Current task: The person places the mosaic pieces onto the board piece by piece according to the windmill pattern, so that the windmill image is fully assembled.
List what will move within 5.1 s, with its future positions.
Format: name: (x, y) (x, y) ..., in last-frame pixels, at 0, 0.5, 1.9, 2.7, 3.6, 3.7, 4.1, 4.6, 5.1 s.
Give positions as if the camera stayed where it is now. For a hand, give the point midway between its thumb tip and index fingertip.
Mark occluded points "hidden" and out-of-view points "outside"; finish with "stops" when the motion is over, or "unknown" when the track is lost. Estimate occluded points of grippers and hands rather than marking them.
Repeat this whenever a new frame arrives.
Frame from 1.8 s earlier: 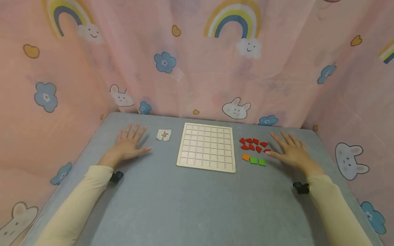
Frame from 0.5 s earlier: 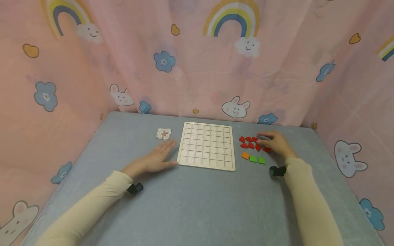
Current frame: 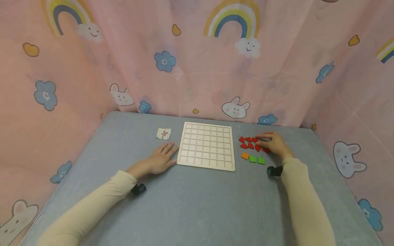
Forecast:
red quarter-circle mosaic piece: (255, 140) (255, 140) (256, 140) (248, 133) (220, 131) (217, 131) (212, 133) (209, 134) (209, 134)
right hand: (262, 140) (262, 140) (263, 140) (254, 134) (225, 132) (223, 133) (217, 134) stops

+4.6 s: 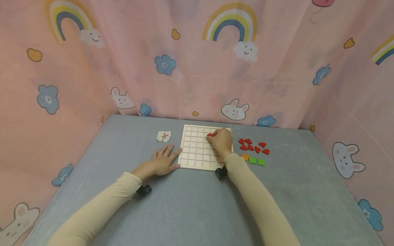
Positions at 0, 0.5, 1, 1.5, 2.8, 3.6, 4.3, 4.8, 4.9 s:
right hand: (215, 137) (215, 134) (215, 134) (215, 135) (214, 133) (215, 133) (215, 134) (216, 132) (219, 130)

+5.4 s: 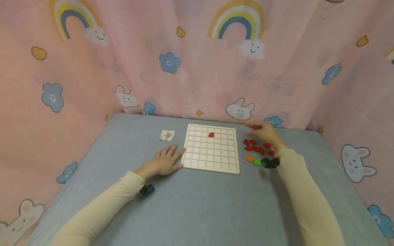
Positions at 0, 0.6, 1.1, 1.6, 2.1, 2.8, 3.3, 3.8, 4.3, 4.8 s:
red quarter-circle mosaic piece: (253, 141) (253, 141) (253, 141) (253, 141) (253, 142) (253, 141) (248, 136) (227, 140) (214, 140) (211, 140)
right hand: (251, 128) (260, 141) (260, 141) (259, 141) (259, 142) (260, 141) (254, 138) (234, 141) (221, 140) (218, 140)

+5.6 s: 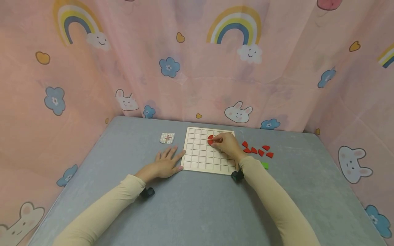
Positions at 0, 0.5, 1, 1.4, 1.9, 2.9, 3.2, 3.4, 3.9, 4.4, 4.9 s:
right hand: (216, 142) (216, 142) (217, 142) (217, 141) (217, 141) (217, 141) (218, 141) (218, 141) (222, 135) (247, 127) (257, 141)

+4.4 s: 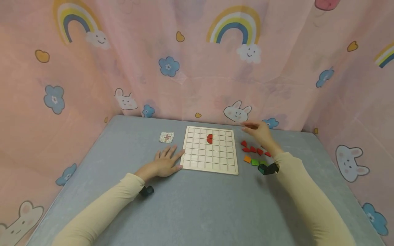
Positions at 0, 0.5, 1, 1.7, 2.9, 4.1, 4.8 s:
right hand: (246, 126) (256, 140) (252, 142) (250, 142) (265, 150) stops

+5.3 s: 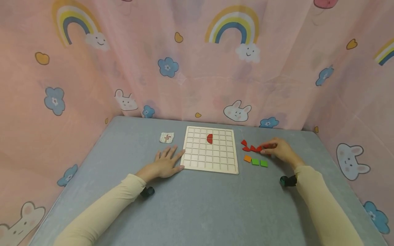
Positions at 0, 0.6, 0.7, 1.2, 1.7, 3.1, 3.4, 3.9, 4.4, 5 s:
red quarter-circle mosaic piece: (259, 148) (251, 146) (249, 146) (241, 142) (230, 138) (217, 142) stops
right hand: (264, 148) (256, 146) (254, 145) (247, 142) (236, 139) (224, 141) stops

